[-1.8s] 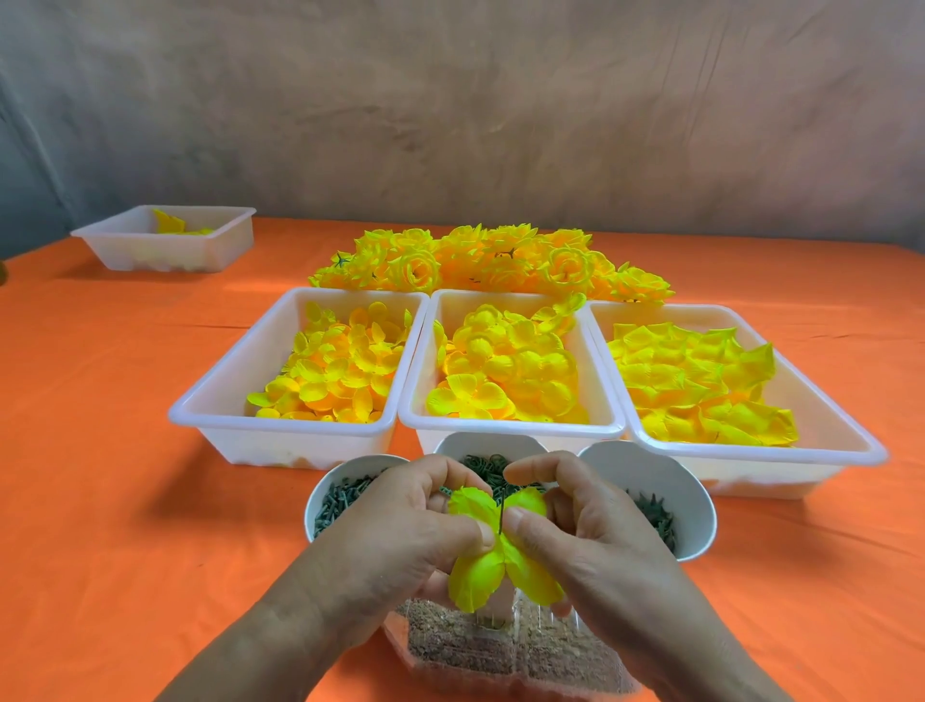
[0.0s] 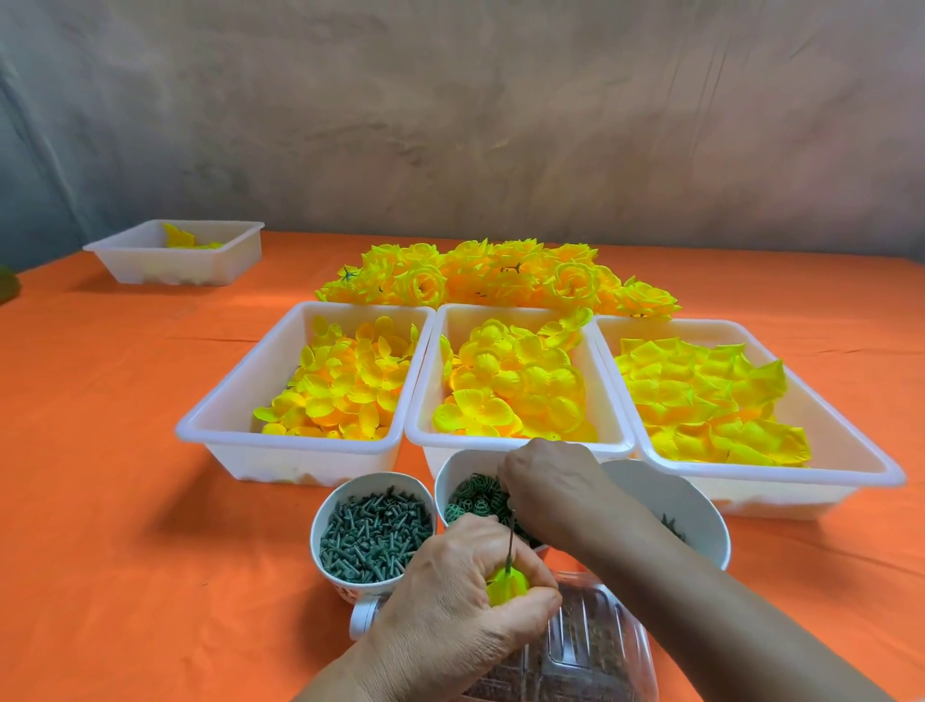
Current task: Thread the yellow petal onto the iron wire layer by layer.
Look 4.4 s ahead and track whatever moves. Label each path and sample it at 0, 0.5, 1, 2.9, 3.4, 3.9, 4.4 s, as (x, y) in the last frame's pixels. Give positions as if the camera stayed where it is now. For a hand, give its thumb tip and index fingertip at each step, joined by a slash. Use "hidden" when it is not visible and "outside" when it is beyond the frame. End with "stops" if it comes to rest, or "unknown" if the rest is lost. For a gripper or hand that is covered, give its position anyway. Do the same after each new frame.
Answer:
small yellow four-lobed petal: hidden hidden (506, 588) hidden (503, 592) (509, 610) (503, 579)
green plastic ring spacer: hidden hidden (521, 464) (503, 568) (504, 569) (512, 573) (509, 577)
right hand: (520, 479)/(516, 483) (506, 461)/(505, 463) (523, 468)/(517, 454) (505, 593)/(491, 562) (496, 584)/(486, 564) (499, 598)/(496, 581) (586, 581)/(545, 513)

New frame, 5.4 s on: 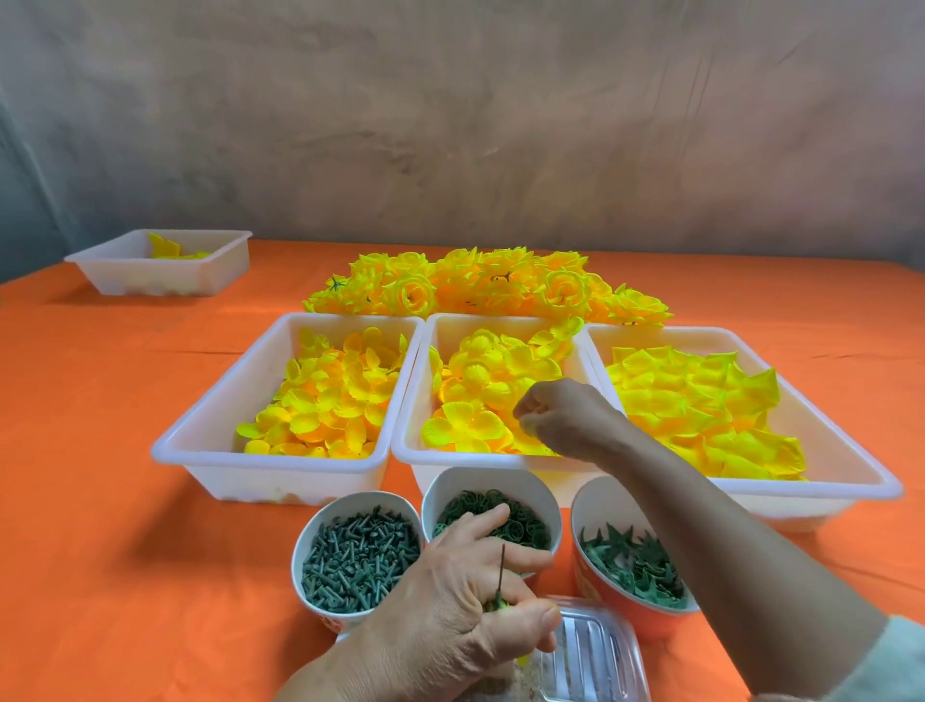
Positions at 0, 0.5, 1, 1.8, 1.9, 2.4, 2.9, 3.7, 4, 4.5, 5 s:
yellow round-lobed petal: (465, 428) (455, 413) (474, 352) (463, 438) (475, 443) (502, 544) (494, 567) (495, 570) (498, 566) (500, 585) (498, 606)
right hand: (531, 415)/(513, 416) (486, 422)/(497, 418) (500, 374)/(521, 385) (563, 404)/(538, 395) (538, 382)/(534, 375) (520, 506)/(508, 423) (506, 545)/(498, 479) (506, 559)/(498, 490) (505, 560)/(493, 492) (487, 559)/(500, 504) (501, 577)/(504, 520)

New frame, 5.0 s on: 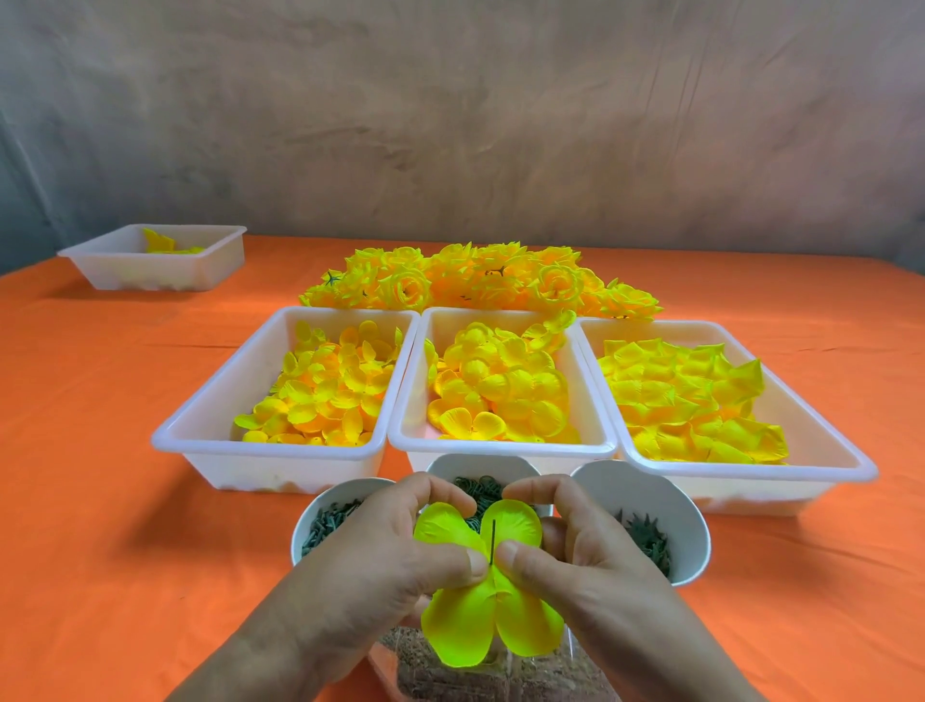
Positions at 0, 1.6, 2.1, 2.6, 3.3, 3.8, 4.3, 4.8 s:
yellow round-lobed petal: (491, 576) hidden hidden (492, 661) stops
yellow round-lobed petal: hidden hidden hidden (521, 345) (488, 406) (495, 508) (494, 516) (485, 519)

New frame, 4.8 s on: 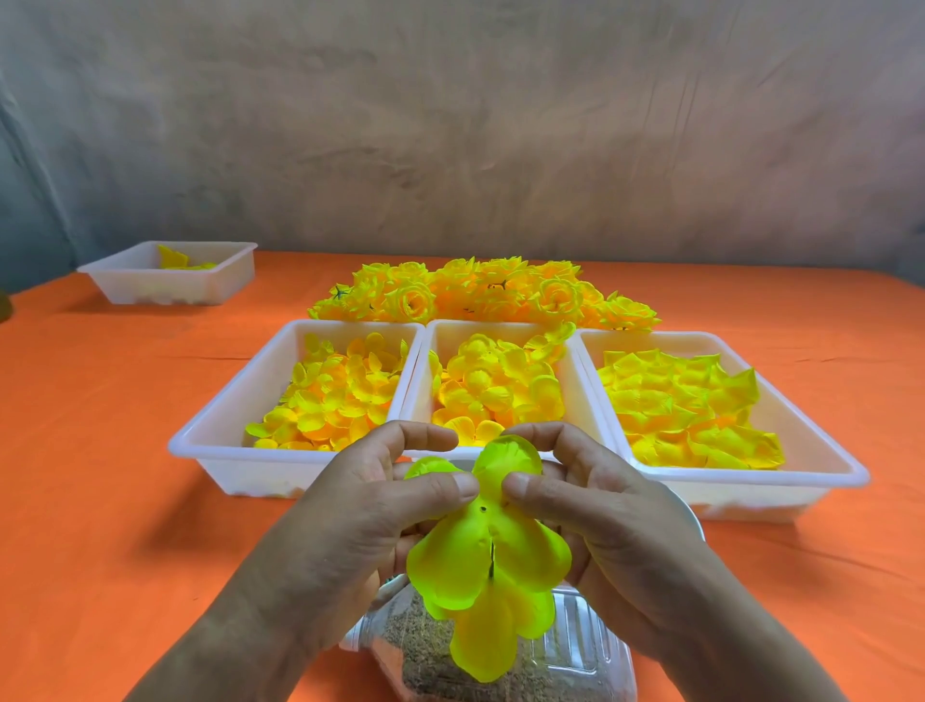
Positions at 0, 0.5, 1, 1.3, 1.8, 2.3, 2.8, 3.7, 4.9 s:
yellow round-lobed petal: (486, 514) (490, 511) (487, 522) (488, 527) (490, 528) (491, 528) (492, 529) (491, 581) (498, 596)
left hand: (475, 499)/(470, 439) (478, 507)/(474, 434) (481, 530)/(475, 446) (482, 540)/(484, 454) (485, 535)/(486, 455) (487, 538)/(492, 454) (491, 545)/(497, 461) (486, 584)/(491, 512) (551, 613)/(558, 599)
right hand: (504, 496)/(488, 441) (507, 490)/(498, 436) (502, 501)/(495, 447) (505, 510)/(493, 454) (487, 504)/(495, 456) (504, 514)/(501, 455) (502, 522)/(504, 459) (505, 562)/(513, 490) (578, 471)/(577, 445)

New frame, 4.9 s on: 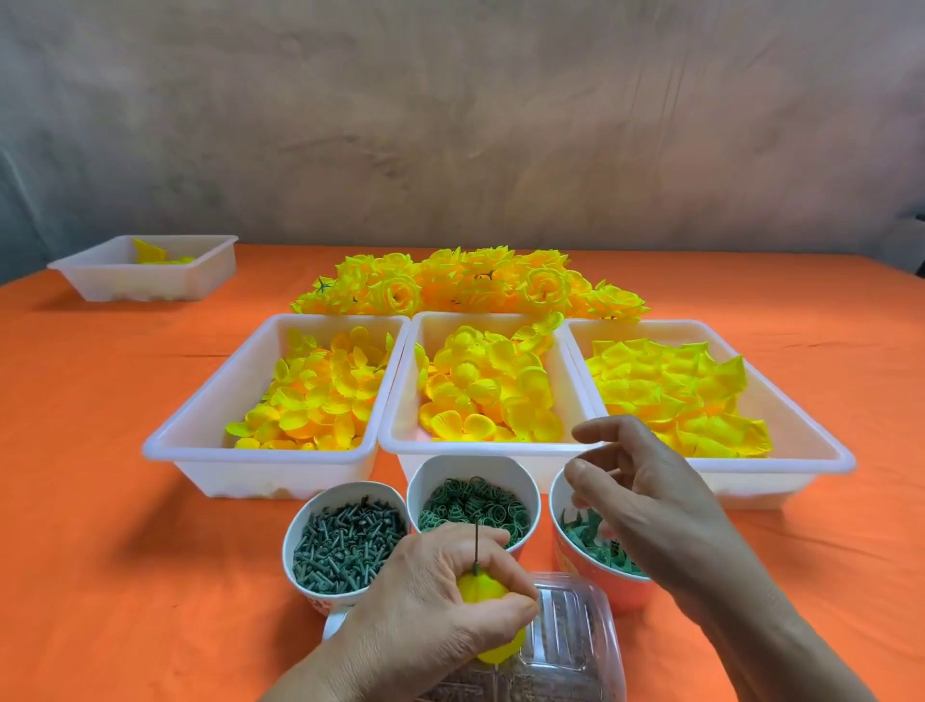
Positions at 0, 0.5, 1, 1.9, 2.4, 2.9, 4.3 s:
yellow pointed-lobed petal: hidden hidden (635, 377) (504, 450) (516, 465) (538, 416) (470, 519)
left hand: (538, 613)/(545, 598) (522, 615)/(534, 601) (529, 619)/(535, 591) (543, 620)/(544, 589) (543, 614)/(539, 596) (542, 613)/(541, 590) (523, 590)/(531, 525)
right hand: (565, 465)/(564, 439) (672, 378)/(665, 368) (645, 392)/(642, 386) (527, 454)/(533, 442) (528, 477)/(522, 431) (531, 448)/(556, 384) (468, 521)/(451, 487)

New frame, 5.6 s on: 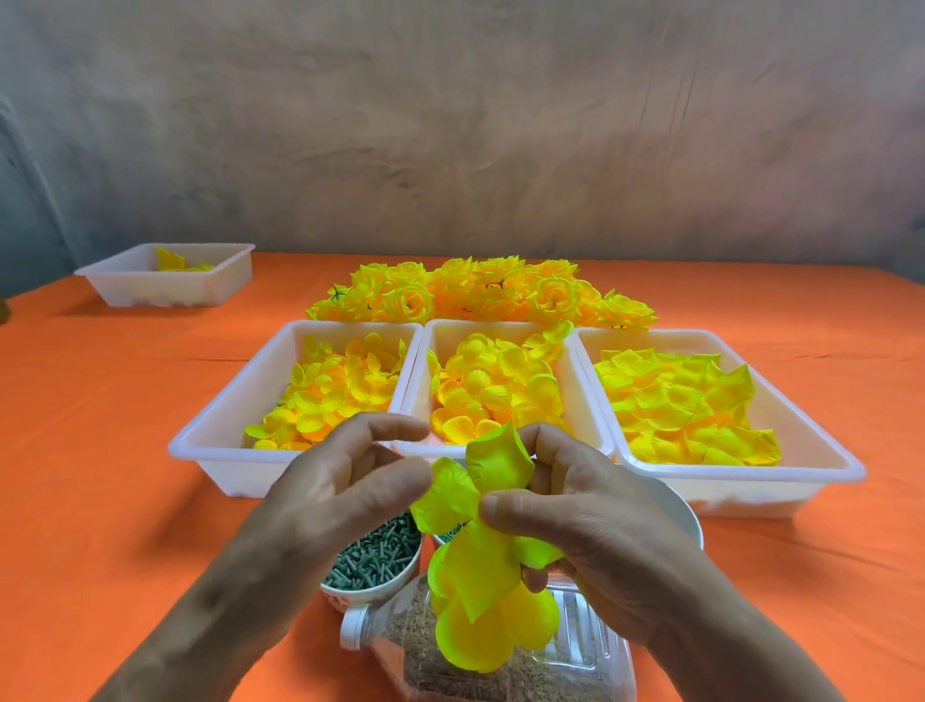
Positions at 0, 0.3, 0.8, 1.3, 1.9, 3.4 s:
yellow pointed-lobed petal: (483, 518) (487, 515) (494, 519) (490, 520) (492, 522) (489, 578)
left hand: (419, 496)/(436, 435) (479, 514)/(470, 453) (488, 532)/(477, 459) (487, 531)/(474, 448) (486, 539)/(474, 453) (482, 591)/(475, 526)
right hand: (478, 514)/(472, 470) (486, 510)/(479, 467) (498, 516)/(484, 469) (482, 510)/(489, 465) (494, 502)/(499, 461) (495, 553)/(501, 496)

